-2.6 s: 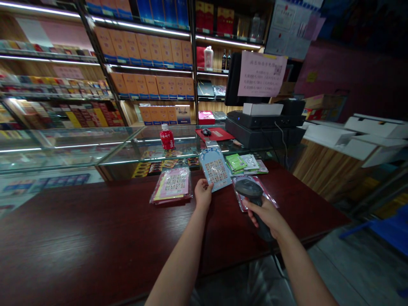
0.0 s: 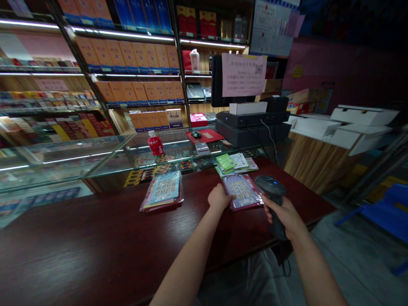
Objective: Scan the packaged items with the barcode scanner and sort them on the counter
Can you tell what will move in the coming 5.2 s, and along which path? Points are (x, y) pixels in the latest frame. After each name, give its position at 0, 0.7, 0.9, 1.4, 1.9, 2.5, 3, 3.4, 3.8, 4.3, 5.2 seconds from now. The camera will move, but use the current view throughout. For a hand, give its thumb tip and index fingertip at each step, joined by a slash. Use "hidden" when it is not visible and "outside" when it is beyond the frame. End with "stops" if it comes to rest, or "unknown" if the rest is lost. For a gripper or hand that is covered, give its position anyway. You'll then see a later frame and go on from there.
black barcode scanner: (274, 202) (269, 197) (267, 197) (264, 201) (251, 206) (242, 210) (241, 210) (239, 208) (237, 207) (232, 203) (250, 212)
purple sticker packet: (240, 190) (240, 190) (238, 190) (228, 194) (203, 171) stops
left hand: (234, 198)/(224, 192) (228, 196)/(226, 198) (229, 196)/(226, 198) (222, 204)/(216, 203) (201, 188)/(200, 187) stops
right hand: (260, 196)/(264, 198) (257, 191)/(260, 190) (256, 191)/(258, 191) (253, 195)/(255, 195) (237, 202)/(242, 203) (229, 208)/(236, 211) (228, 209)/(234, 211) (226, 205)/(232, 208) (223, 204)/(230, 207) (219, 201)/(225, 203) (236, 206)/(241, 208)

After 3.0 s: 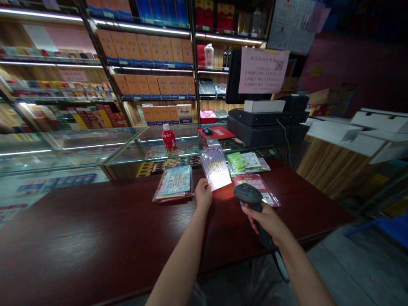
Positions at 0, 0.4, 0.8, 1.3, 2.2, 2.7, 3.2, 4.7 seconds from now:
black barcode scanner: (255, 209) (252, 206) (250, 205) (245, 200) (265, 212) (267, 212) (264, 210) (302, 212)
purple sticker packet: (215, 167) (216, 168) (216, 168) (216, 167) (216, 168) (198, 160) (177, 180) (175, 181)
left hand: (211, 185)/(210, 184) (211, 185)/(210, 185) (211, 185)/(210, 184) (212, 185)/(211, 184) (212, 185)/(210, 184) (190, 176)/(190, 174) (163, 188)/(161, 186) (250, 196)/(238, 194)
right hand: (242, 207)/(247, 209) (239, 202)/(244, 206) (236, 201)/(242, 204) (232, 197)/(237, 200) (251, 204)/(254, 206) (254, 204)/(257, 204) (252, 203)/(255, 203) (314, 213)/(293, 214)

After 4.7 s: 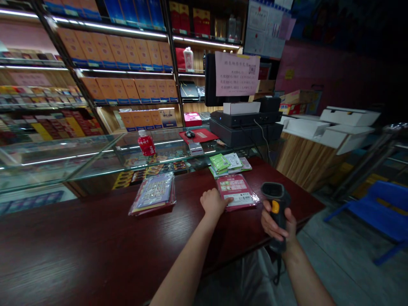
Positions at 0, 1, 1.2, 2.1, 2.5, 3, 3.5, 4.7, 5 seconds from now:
black barcode scanner: (277, 210) (263, 203) (262, 203) (244, 212) (245, 211) (247, 212) (250, 213) (241, 212) (241, 213)
pink sticker packet: (236, 190) (235, 192) (232, 192) (203, 172) (203, 172) (203, 172) (189, 169) (159, 190) (156, 194)
left hand: (232, 199)/(220, 198) (225, 201)/(221, 202) (228, 204)/(223, 204) (195, 189)/(193, 187) (196, 190)/(193, 188) (196, 190)/(193, 188) (178, 186)/(176, 184) (165, 197)/(152, 194) (179, 196)/(176, 192)
right hand: (286, 210)/(269, 212) (251, 197)/(252, 196) (250, 198)/(252, 197) (228, 211)/(233, 214) (230, 207)/(235, 212) (232, 208)/(235, 211) (236, 209)/(238, 205) (226, 211)/(230, 205) (226, 211)/(230, 206)

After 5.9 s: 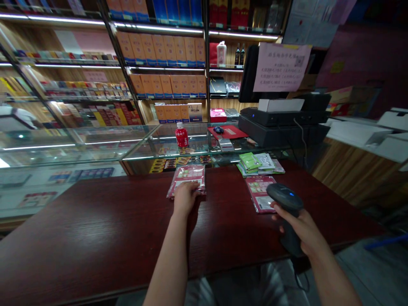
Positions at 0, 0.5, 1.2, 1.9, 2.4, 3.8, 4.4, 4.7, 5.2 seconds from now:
black barcode scanner: (288, 213) (312, 214) (322, 215) (313, 212) (288, 215) (285, 216) (292, 217) (291, 218) (284, 216)
pink sticker packet: (262, 192) (262, 192) (262, 192) (244, 186) (233, 166) (233, 167) (234, 166) (208, 156) (188, 179)
left hand: (199, 192)/(201, 185) (241, 195)/(243, 195) (253, 192)/(250, 196) (235, 193)/(229, 191) (226, 179)/(224, 175) (226, 181)/(225, 176) (226, 180)/(226, 174) (199, 170)/(199, 165) (173, 183)/(171, 179)
right hand: (273, 206)/(273, 204) (297, 203)/(297, 201) (307, 203)/(306, 203) (298, 201)/(295, 203) (272, 209)/(274, 215) (269, 209)/(274, 218) (274, 210)/(278, 218) (273, 209)/(278, 218) (267, 210)/(271, 216)

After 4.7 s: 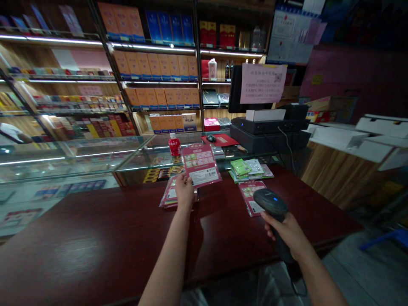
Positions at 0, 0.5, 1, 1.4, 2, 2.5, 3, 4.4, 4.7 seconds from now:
black barcode scanner: (275, 218) (269, 217) (268, 216) (273, 215) (301, 217) (301, 216) (297, 215) (276, 218) (277, 219)
pink sticker packet: (200, 165) (182, 187) stops
pink sticker packet: (252, 195) (252, 195) (252, 195) (252, 195) (252, 195) (254, 194) (249, 198) (226, 173) (226, 173)
left hand: (191, 178)/(191, 173) (166, 192)/(165, 189) (198, 196)/(197, 191) (201, 193)/(200, 188) (244, 198)/(240, 200) (242, 192)/(241, 196) (239, 201)/(236, 199) (222, 187)/(221, 184) (222, 187)/(220, 184)
right hand: (259, 212)/(264, 220) (254, 213)/(259, 219) (253, 212)/(257, 218) (258, 211)/(262, 218) (285, 209)/(287, 214) (285, 207)/(287, 213) (281, 206)/(283, 212) (261, 214)/(267, 223) (263, 214)/(267, 221)

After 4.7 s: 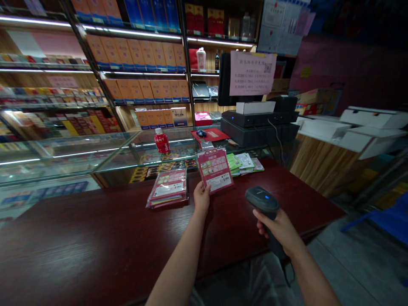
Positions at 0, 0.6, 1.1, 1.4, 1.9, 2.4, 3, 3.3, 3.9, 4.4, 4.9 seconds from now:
black barcode scanner: (266, 214) (270, 218) (264, 216) (265, 215) (270, 206) (274, 188) (264, 185) (263, 184) (260, 188) (256, 192) (256, 193)
pink sticker packet: (215, 170) (195, 163) (171, 185) (171, 185) (168, 183) stops
small green packet: (233, 162) (233, 162) (233, 162) (233, 162) (233, 162) (233, 162) (233, 162) (229, 160) (216, 168) (211, 169) (212, 169)
left hand: (212, 184)/(210, 181) (183, 178)/(182, 169) (153, 192)/(152, 189) (175, 190)/(174, 187) (177, 191)/(176, 188) (198, 190)/(201, 184) (227, 171)/(227, 170) (230, 167)/(228, 170) (215, 177)/(209, 178) (211, 179)/(207, 176) (211, 179)/(209, 176)
right hand: (253, 210)/(257, 217) (254, 212)/(258, 218) (249, 211)/(255, 219) (250, 210)/(255, 216) (256, 201)/(259, 203) (265, 182)/(264, 183) (260, 177)/(257, 180) (259, 176)/(256, 179) (254, 180)/(250, 182) (248, 185)/(247, 190) (249, 186)/(247, 191)

